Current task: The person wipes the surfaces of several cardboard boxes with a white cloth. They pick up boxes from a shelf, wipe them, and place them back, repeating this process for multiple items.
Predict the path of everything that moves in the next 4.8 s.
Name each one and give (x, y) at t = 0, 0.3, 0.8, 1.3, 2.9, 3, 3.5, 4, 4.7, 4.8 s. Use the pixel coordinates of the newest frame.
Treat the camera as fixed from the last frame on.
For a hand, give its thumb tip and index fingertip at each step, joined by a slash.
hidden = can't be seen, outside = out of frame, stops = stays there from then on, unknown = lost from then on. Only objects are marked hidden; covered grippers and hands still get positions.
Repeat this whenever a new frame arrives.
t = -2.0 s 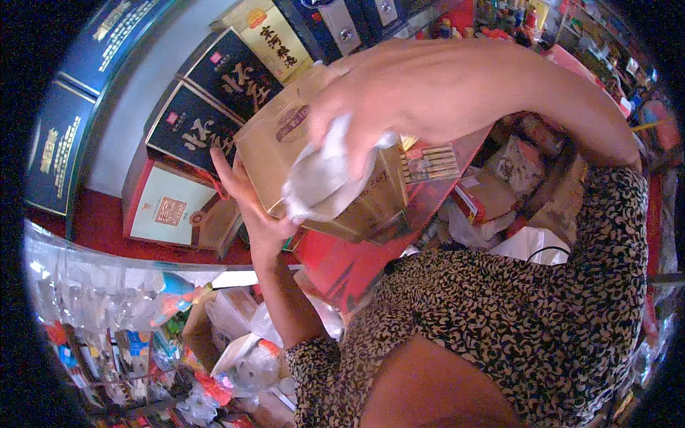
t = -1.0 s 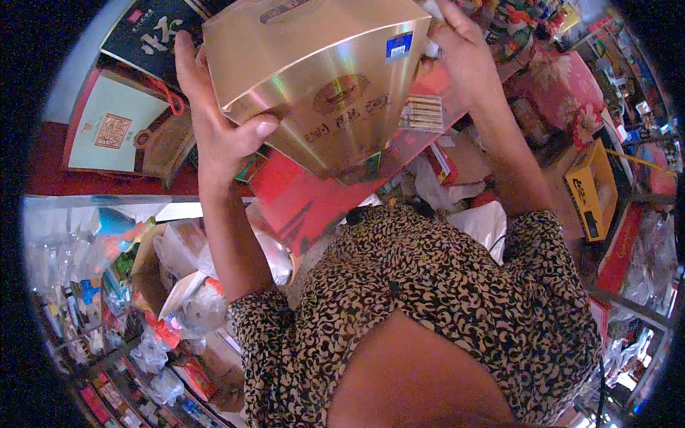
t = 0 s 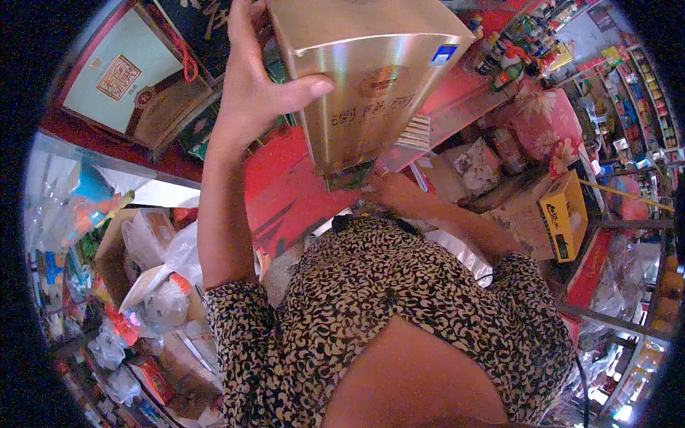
white cloth: (413, 50) (393, 53) (328, 192) (221, 27) (280, 153) (259, 137) outside hidden hidden hidden
shiny gold liquor box: (364, 80) (332, 115) (339, 89) (260, 130) (322, 68) (320, 72) (384, 92) (367, 61) (313, 93) (301, 109)
left hand: (334, 71)/outside (307, 80)/(252, 5) (315, 100)/outside (300, 43)/outside (277, 169)/(279, 155) (251, 150)/(239, 133) unknown
right hand: (367, 192)/(356, 176) (365, 85)/(348, 40) (362, 201)/(340, 188) unknown

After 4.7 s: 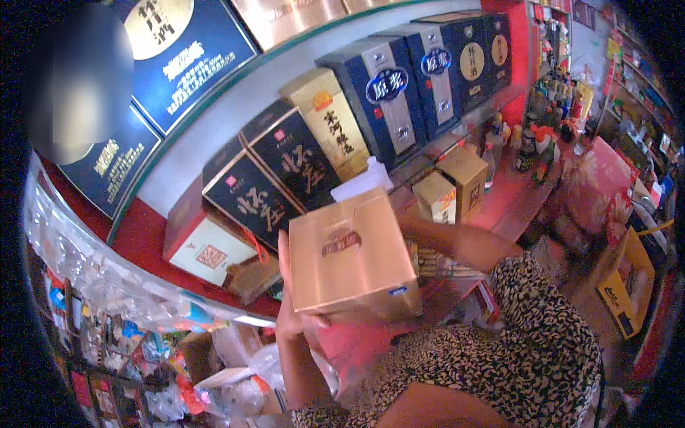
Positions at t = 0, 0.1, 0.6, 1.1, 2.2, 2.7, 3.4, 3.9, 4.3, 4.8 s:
white cloth: hidden hidden hidden hidden hidden hidden (494, 22) outside outside outside
shiny gold liquor box: (351, 260) (350, 266) (343, 267) (333, 255) (322, 311) (337, 303) (311, 328) stops
left hand: (325, 316)/(303, 276) (315, 326)/(305, 298) (325, 321)/(318, 289) (316, 315)/(298, 283) (346, 349)/(323, 328) (355, 342)/(330, 316) (286, 312)/(276, 272) outside outside outside
right hand: (356, 220)/(332, 218) (371, 251)/(351, 247) (413, 265)/(395, 247) (398, 305)/(396, 251) (364, 315)/(361, 302) (371, 306)/(361, 294) (488, 18)/(487, 8) outside outside outside

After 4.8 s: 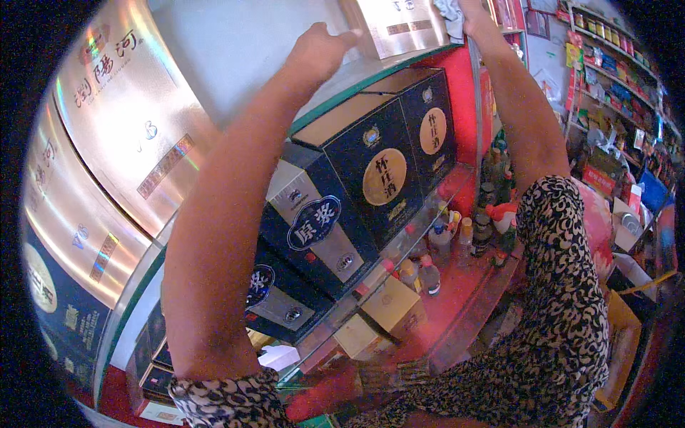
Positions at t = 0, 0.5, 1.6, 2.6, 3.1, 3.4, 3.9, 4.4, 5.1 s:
white cloth: (451, 18) (448, 25) hidden (365, 422) (374, 424) (381, 417) outside (261, 411) (218, 421)
shiny gold liquor box: (398, 24) (421, 27) hidden (303, 383) (307, 396) (305, 405) outside (311, 414) (323, 412)
left hand: (366, 28)/(333, 34) outside outside outside outside/(236, 424) outside/(225, 419) outside/(228, 420) outside/(224, 420) outside/(228, 421)
right hand: outside outside outside/(605, 400) (349, 425)/(352, 414) outside/(359, 415) (371, 427)/(371, 410) outside (265, 418)/(246, 398) (230, 425)/(218, 415)

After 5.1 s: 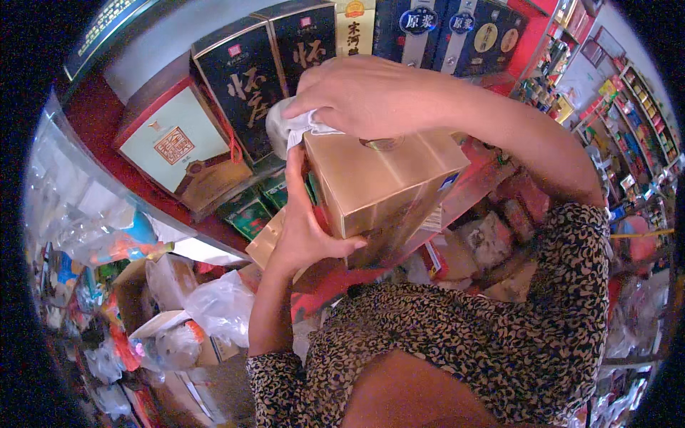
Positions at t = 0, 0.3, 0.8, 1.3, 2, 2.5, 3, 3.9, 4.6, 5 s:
white cloth: (294, 123) (475, 110) (386, 176) (368, 201) (369, 248) (374, 172) (346, 257) hidden (395, 140) (388, 131)
shiny gold liquor box: (385, 182) (380, 173) (374, 193) (344, 206) (358, 179) (352, 219) (354, 172) (341, 182) (331, 182) (324, 193)
left hand: (364, 239)/(291, 143) (371, 244)/(291, 141) (368, 244)/(291, 145) (334, 235)/(312, 195) (341, 225)/(311, 178) (354, 233)/(313, 157) (335, 235)/(289, 164) (320, 243)/(293, 210) (309, 257)/(295, 235) (297, 265)/(282, 237)
right hand: (326, 122)/(299, 115) (460, 88)/(461, 82) (442, 163)/(409, 170) (409, 195)/(379, 184) (396, 248)/(383, 246) (384, 217)/(379, 209) (375, 269)/(362, 264) (407, 183)/(403, 173) (397, 127)/(387, 119) (350, 129)/(330, 130)

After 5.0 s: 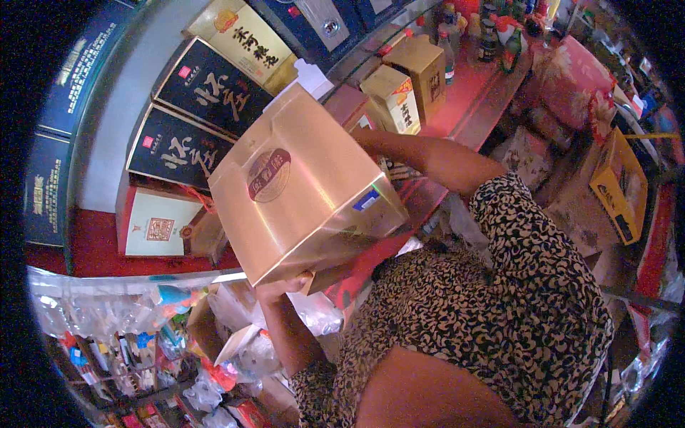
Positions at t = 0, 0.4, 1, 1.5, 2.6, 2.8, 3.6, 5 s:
white cloth: (323, 109) (287, 114) (203, 136) (211, 188) (225, 189) (286, 208) (357, 259) hidden
shiny gold liquor box: (305, 190) (304, 190) (317, 191) (307, 227) (307, 207) (310, 197) (310, 189) (330, 151)
left hand: (301, 270)/(285, 246) (298, 269)/(291, 247) (313, 268)/(237, 187) (225, 206)/(147, 163) (222, 209)/(215, 184) (292, 224)/(275, 200) (351, 274)/(338, 250) (322, 219)/(313, 190)
right hand: (284, 129)/(271, 138) (330, 151)/(324, 143) (221, 133)/(193, 115) (191, 180)/(182, 137) (264, 160)/(247, 152) (272, 152)/(253, 142) (288, 136)/(266, 133) (398, 208)/(393, 182)

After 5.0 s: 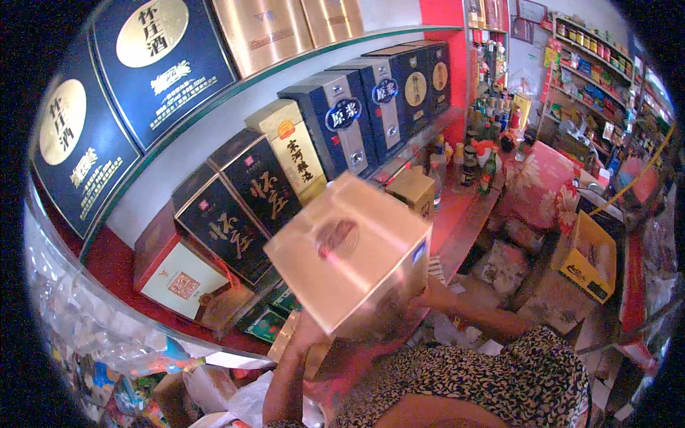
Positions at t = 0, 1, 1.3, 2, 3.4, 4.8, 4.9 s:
white cloth: hidden outside outside outside (396, 25) (441, 22) hidden
shiny gold liquor box: (353, 257) (430, 6) (410, 7) (385, 10) (372, 0) stops
left hand: (342, 312)/(336, 286) outside outside outside (374, 46)/(372, 37) stops
right hand: (406, 306)/(401, 287) outside outside/(409, 0) outside/(377, 5) (384, 16)/(377, 14) (447, 24)/(439, 21) (464, 16)/(457, 10)

